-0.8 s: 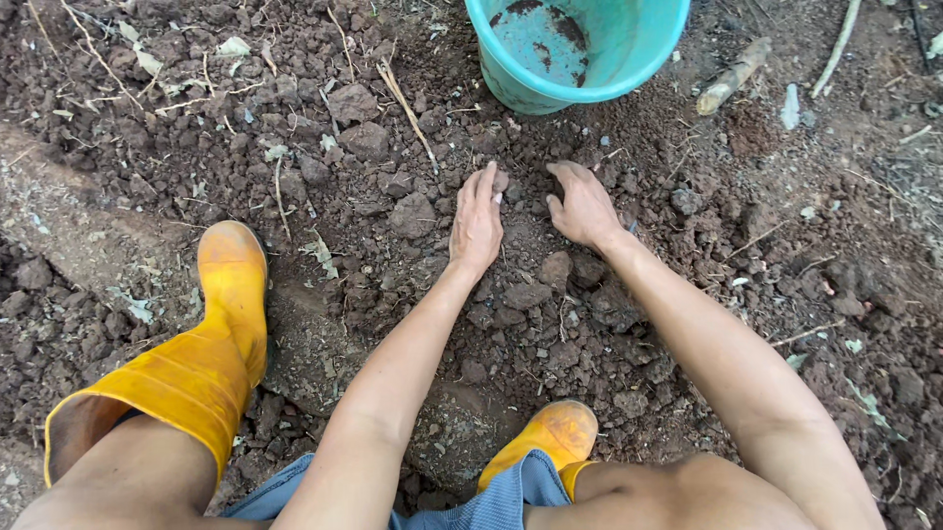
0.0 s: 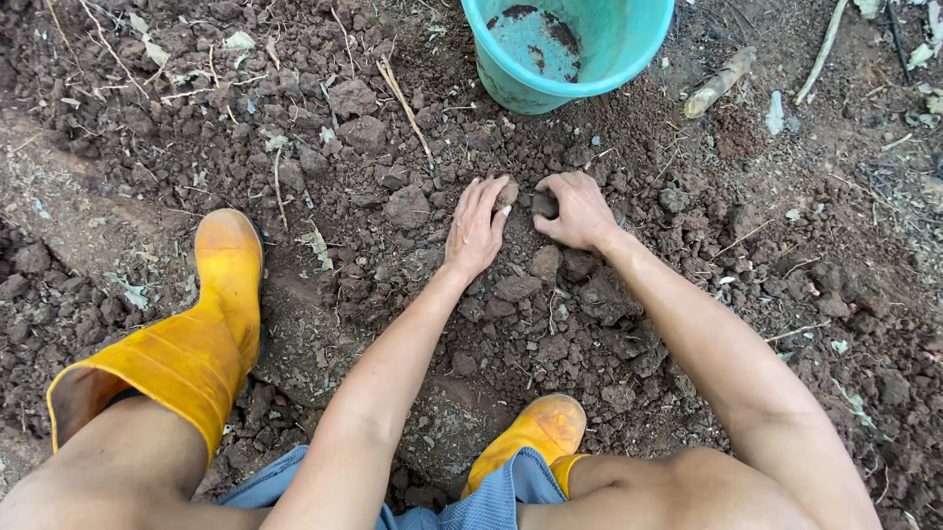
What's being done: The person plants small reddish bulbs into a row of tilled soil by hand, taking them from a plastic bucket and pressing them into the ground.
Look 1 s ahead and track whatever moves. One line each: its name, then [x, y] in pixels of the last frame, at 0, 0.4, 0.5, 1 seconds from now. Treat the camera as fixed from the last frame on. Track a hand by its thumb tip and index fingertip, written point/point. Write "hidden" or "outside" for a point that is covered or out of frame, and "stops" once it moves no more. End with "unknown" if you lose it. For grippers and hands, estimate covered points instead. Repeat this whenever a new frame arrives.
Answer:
right hand: [536, 213]/[538, 190] [531, 135]/[531, 120] [528, 130]/[530, 120] [529, 160]/[520, 138]

